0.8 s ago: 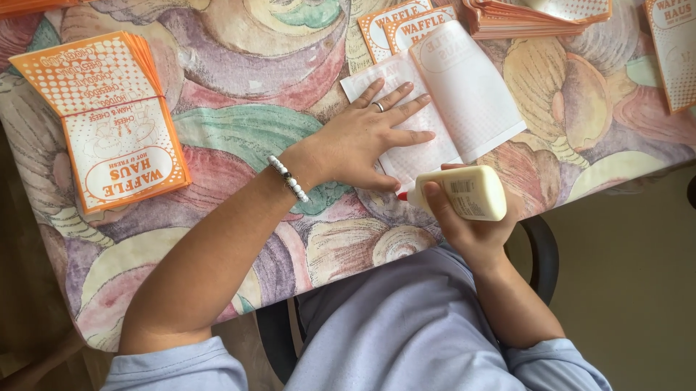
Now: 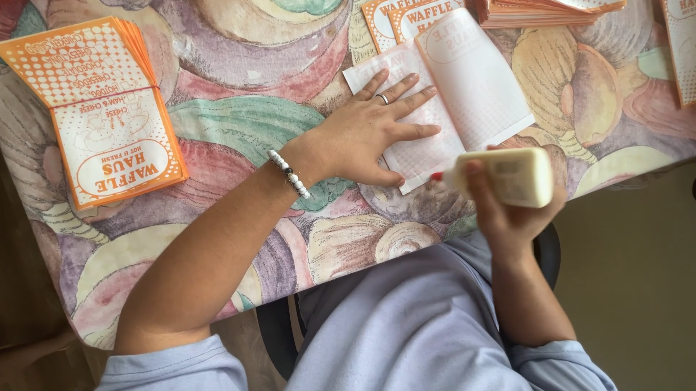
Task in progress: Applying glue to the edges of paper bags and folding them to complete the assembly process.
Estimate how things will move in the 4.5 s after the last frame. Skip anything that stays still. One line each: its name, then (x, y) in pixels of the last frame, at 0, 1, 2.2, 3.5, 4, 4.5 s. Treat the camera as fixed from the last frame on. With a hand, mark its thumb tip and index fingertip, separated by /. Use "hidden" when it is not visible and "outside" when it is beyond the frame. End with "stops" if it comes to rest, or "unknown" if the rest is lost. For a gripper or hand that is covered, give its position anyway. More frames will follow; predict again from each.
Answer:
glue bottle with red tip: (500, 177) (522, 170) (577, 202) (529, 211) (567, 200) (593, 196)
white and orange Waffle Haus paper bag: (438, 101) (439, 100) (460, 117) stops
left hand: (403, 185)/(439, 132) (400, 185)/(438, 130) (457, 169)/(481, 152) (444, 199)/(470, 170) stops
right hand: (471, 161)/(490, 162) (498, 151)/(512, 149) (564, 191)/(593, 180) (506, 199)/(549, 207) (545, 182)/(588, 176) (570, 177)/(615, 184)

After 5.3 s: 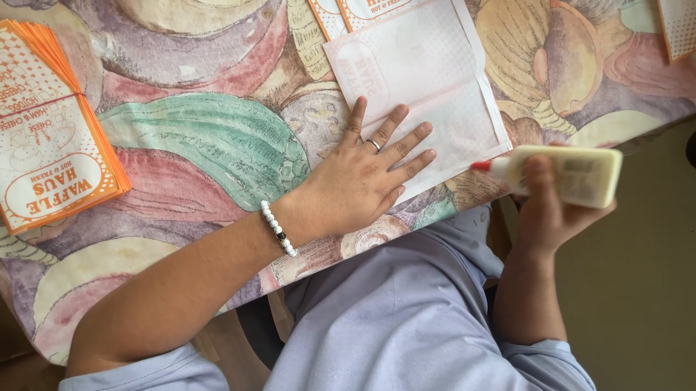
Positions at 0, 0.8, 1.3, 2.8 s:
glue bottle with red tip: (557, 176) (600, 151) (605, 120) (651, 128)
white and orange Waffle Haus paper bag: (418, 93) (418, 97) (419, 114) (458, 162)
left hand: (408, 187)/(435, 154) (406, 188)/(434, 155) (394, 185)/(426, 174) (408, 165)/(408, 153)
right hand: (538, 157)/(565, 164) (594, 134)/(597, 132) (599, 104)/(631, 86) (615, 95)/(585, 13)

